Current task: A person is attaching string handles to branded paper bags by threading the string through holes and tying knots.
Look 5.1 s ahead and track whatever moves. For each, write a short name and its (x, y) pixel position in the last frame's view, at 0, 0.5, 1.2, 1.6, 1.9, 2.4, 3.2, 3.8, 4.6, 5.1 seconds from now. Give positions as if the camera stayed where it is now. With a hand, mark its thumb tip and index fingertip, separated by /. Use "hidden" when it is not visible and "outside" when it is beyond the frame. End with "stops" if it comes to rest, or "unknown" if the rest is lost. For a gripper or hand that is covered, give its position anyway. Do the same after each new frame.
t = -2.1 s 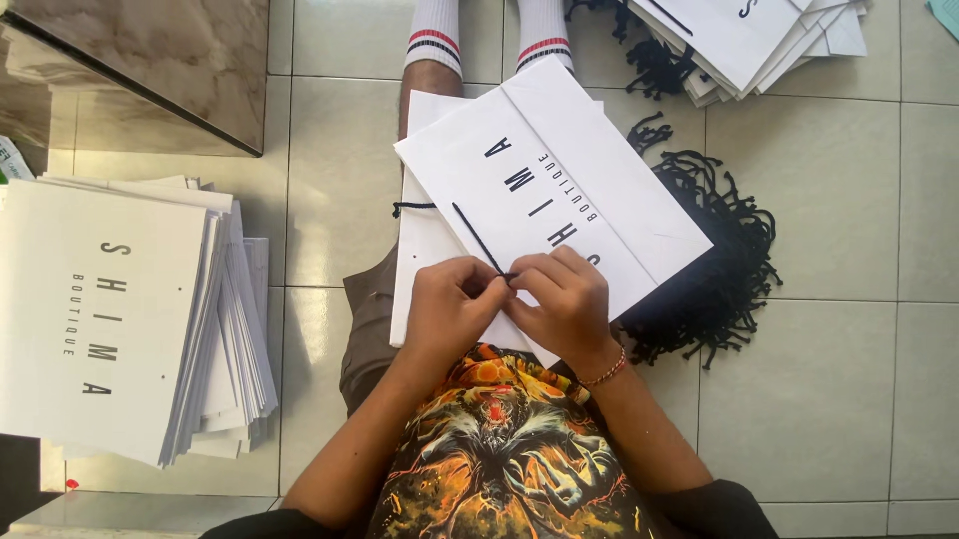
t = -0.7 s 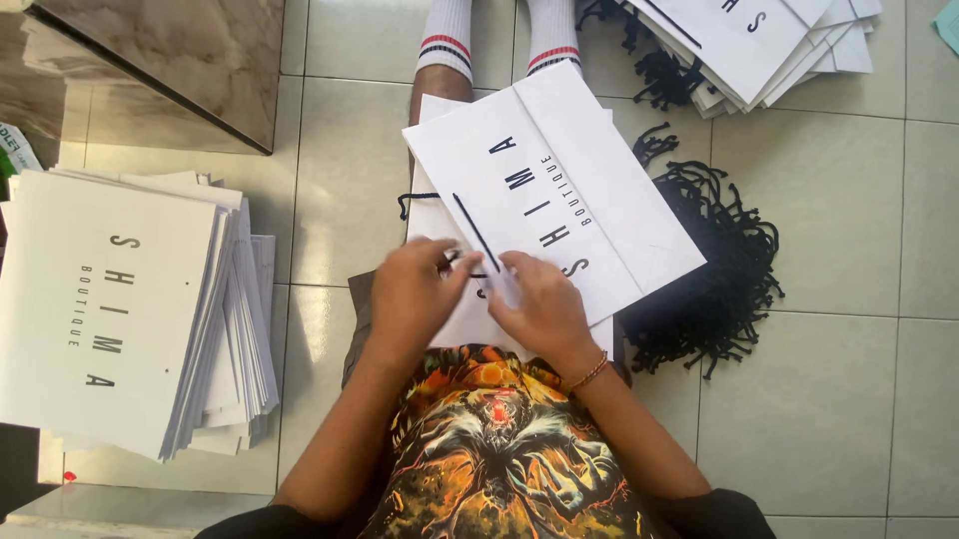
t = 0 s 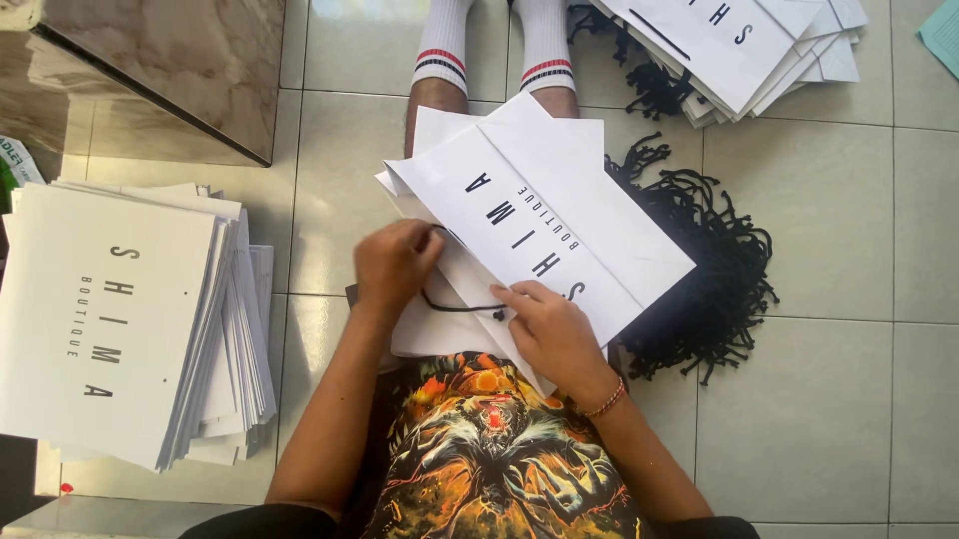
white SHIMA Boutique paper bag: (539, 240) (548, 227) (520, 208) (581, 170) (751, 25) (766, 17) stops
white SHIMA Boutique paper bag: (450, 329) (450, 329) (450, 329) (450, 329) (450, 329) (514, 238) (542, 234) (561, 252) stops
black string handle: (442, 305) (510, 297) (445, 221) (501, 197) (664, 48) (705, 8) stops
black string handle: hidden hidden hidden hidden hidden hidden (644, 254) (540, 213) (569, 247) (561, 241)
left hand: (434, 233)/(430, 236) (498, 278)/(494, 276) (457, 255)/(460, 243) (503, 267)/(514, 267) (484, 255)/(474, 241) (437, 252)/(409, 225) (489, 276)/(466, 248) (474, 269)/(471, 249) (507, 280)/(506, 271) (482, 283)/(470, 250)
right hand: (510, 313)/(493, 293) (511, 297)/(505, 288) (529, 333)/(532, 368) (610, 286)/(681, 234) (757, 181)/(757, 178) (622, 275)/(625, 269) (652, 243)/(661, 205) (521, 277)/(513, 268) (498, 301)/(492, 259) (486, 285)/(480, 274)

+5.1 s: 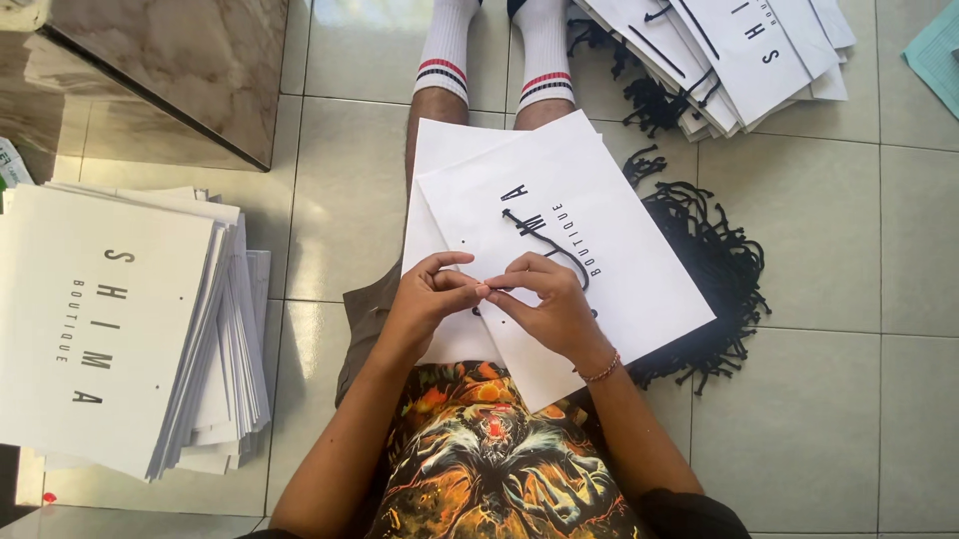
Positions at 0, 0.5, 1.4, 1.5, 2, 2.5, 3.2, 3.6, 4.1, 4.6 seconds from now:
black string handle: (563, 252) (562, 253) (558, 251) (557, 248) (555, 247) (552, 242) (518, 232) (511, 237) (495, 245) (500, 249)
left hand: (484, 292)/(472, 259) (461, 270)/(436, 237) (452, 248)/(444, 230) (448, 244)/(443, 228) (464, 249)/(464, 243) (464, 252)/(460, 248) (472, 256)/(479, 245) (498, 258)/(490, 250) (483, 254)/(491, 247) (494, 267)/(492, 254)
right hand: (490, 294)/(484, 283) (476, 238)/(477, 239) (467, 236)/(469, 235) (461, 246)/(465, 242) (477, 250)/(470, 244) (482, 249)/(472, 240) (492, 251)/(486, 239) (493, 256)/(482, 239) (496, 249)/(492, 242) (506, 243)/(503, 249)

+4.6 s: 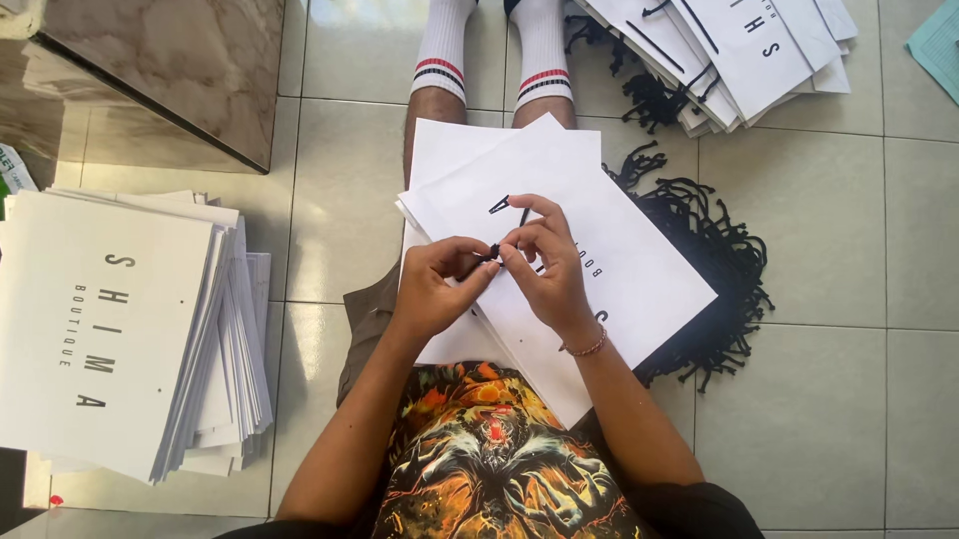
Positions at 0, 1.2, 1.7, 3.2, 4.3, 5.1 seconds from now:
white SHIMA Boutique paper bag: (556, 268) (533, 242) (556, 229) stops
black string handle: (499, 250) (543, 233) (513, 237) (506, 232) (512, 228) (484, 249)
left hand: (493, 268)/(491, 255) (487, 274)/(442, 208) (506, 277)/(506, 262) (477, 285)/(469, 260) (488, 292)/(483, 292) (501, 272)/(498, 266)
right hand: (505, 244)/(502, 249) (643, 227)/(635, 213) (518, 278)/(512, 266) (480, 298)/(488, 287) (505, 286)/(494, 268) (514, 284)/(496, 275)

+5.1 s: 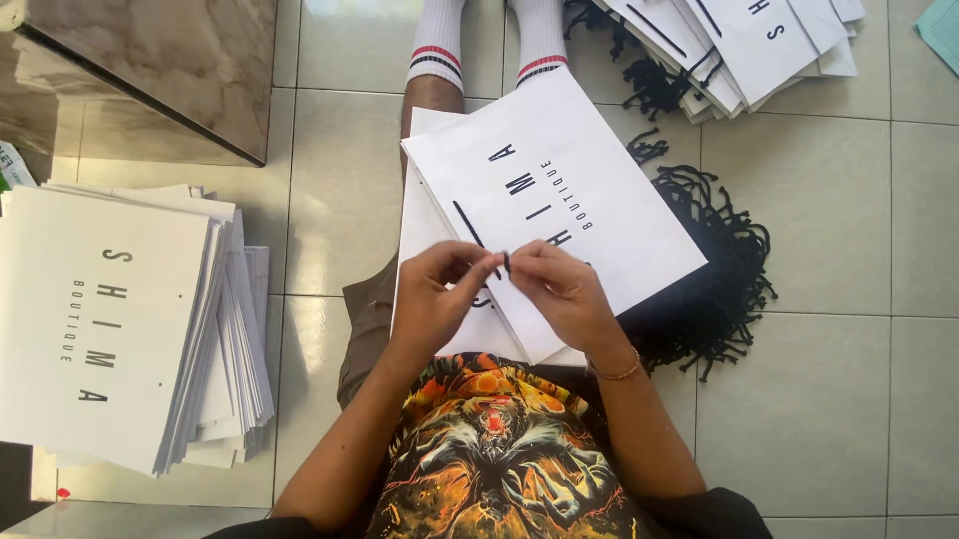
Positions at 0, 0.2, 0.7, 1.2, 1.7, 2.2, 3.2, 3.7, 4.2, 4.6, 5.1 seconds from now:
white SHIMA Boutique paper bag: (554, 211) (557, 212) (556, 211) (549, 210) (551, 210) (531, 153) (520, 239) (564, 253) stops
black string handle: (479, 240) (483, 242) (484, 242) (480, 246) (469, 235) (451, 200) (403, 219) (407, 227) stops
black string handle: hidden hidden hidden hidden hidden hidden (661, 244) (552, 230) (524, 252) (581, 241) (574, 235)
left hand: (497, 263)/(495, 257) (507, 277)/(505, 275) (495, 279)/(505, 275) (512, 296)/(513, 279) (510, 268)/(479, 229) (454, 239)/(448, 217) (437, 247)/(424, 240) (477, 293)/(448, 281) (481, 273)/(482, 261) (512, 274)/(512, 262) (491, 269)/(472, 238)
right hand: (511, 275)/(493, 266) (500, 278)/(494, 264) (510, 271)/(507, 267) (524, 274)/(518, 274) (542, 233)/(540, 222) (689, 162)/(683, 139) (673, 226)/(670, 218) (558, 268)/(563, 256) (557, 250)/(548, 244) (505, 292)/(496, 243) (488, 278)/(490, 261)

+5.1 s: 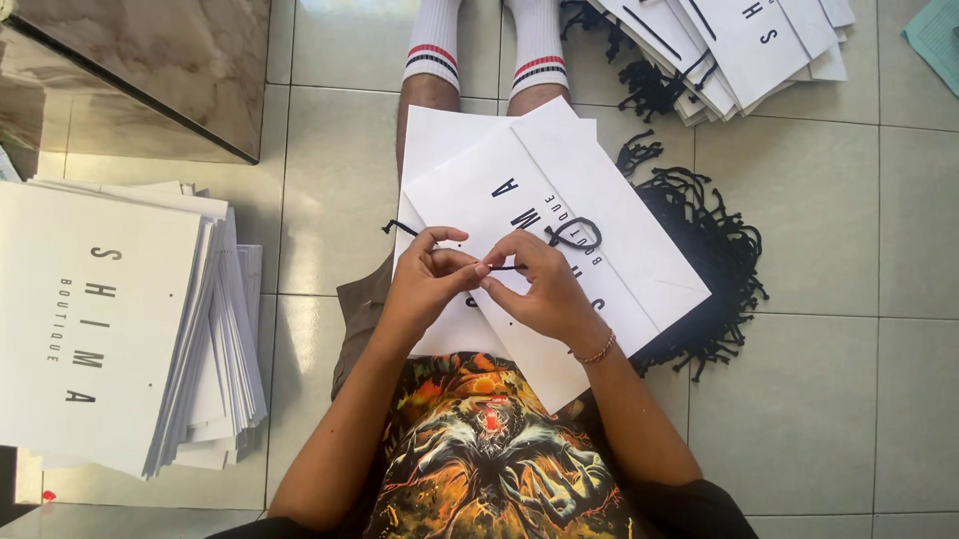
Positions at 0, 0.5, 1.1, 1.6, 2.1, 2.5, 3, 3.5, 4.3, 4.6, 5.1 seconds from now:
black string handle: (569, 237) (569, 235) (571, 230) (569, 229) (571, 234) (572, 233) (487, 255) (494, 255) (493, 249) (496, 259) (488, 258)
left hand: (487, 270)/(467, 239) (465, 280)/(453, 259) (449, 264)/(440, 239) (457, 250)/(450, 234) (459, 255)/(459, 254) (460, 262)/(457, 258) (459, 254)/(473, 248) (482, 250)/(482, 245) (489, 262)/(492, 252) (495, 267)/(495, 255) (471, 251)/(471, 241)
right hand: (483, 280)/(485, 262) (473, 276)/(468, 276) (467, 237)/(469, 239) (471, 249)/(464, 245) (474, 252)/(465, 243) (474, 250)/(466, 238) (475, 267)/(464, 227) (496, 250)/(481, 235) (501, 249)/(496, 245) (499, 249)/(496, 251) (497, 247)/(498, 227)

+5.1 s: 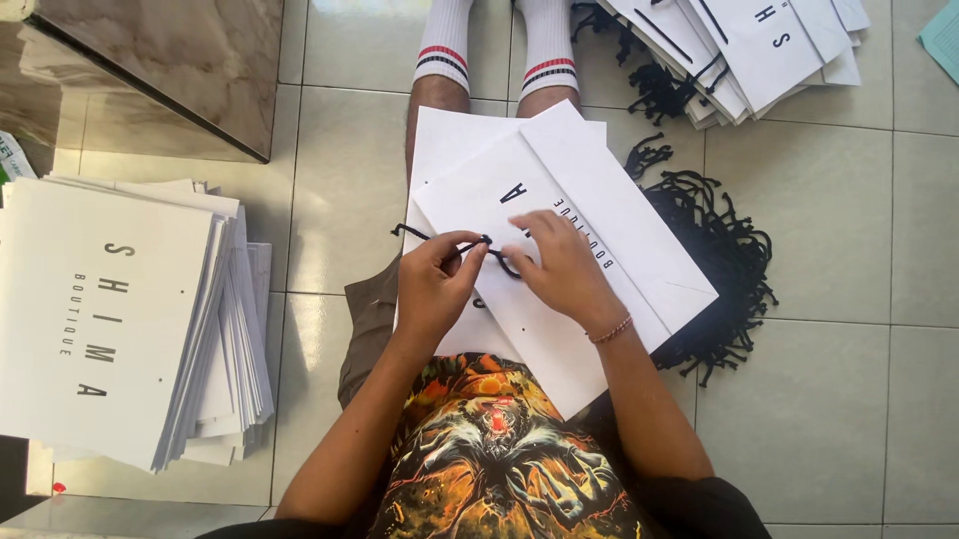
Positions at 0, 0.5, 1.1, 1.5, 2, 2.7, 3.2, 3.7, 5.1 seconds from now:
white SHIMA Boutique paper bag: (563, 258) (553, 238) (561, 212) (560, 213) (561, 211) (565, 210) stops
black string handle: (498, 256) (641, 230) (498, 223) (503, 234) (501, 218) (501, 219) (504, 220) (509, 215) (497, 235)
left hand: (481, 249)/(480, 239) (477, 257)/(455, 235) (511, 259)/(520, 241) (516, 267)/(506, 235) (488, 265)/(469, 243) (484, 258)/(483, 247) (495, 270)/(493, 269) (496, 281)/(499, 274) (499, 263)/(504, 265)
right hand: (506, 246)/(507, 226) (862, 249)/(844, 244) (522, 278)/(516, 262) (516, 275)/(516, 257) (510, 266)/(509, 265) (489, 284)/(494, 270) (505, 273)/(501, 262) (503, 277)/(498, 251) (509, 260)/(514, 261)

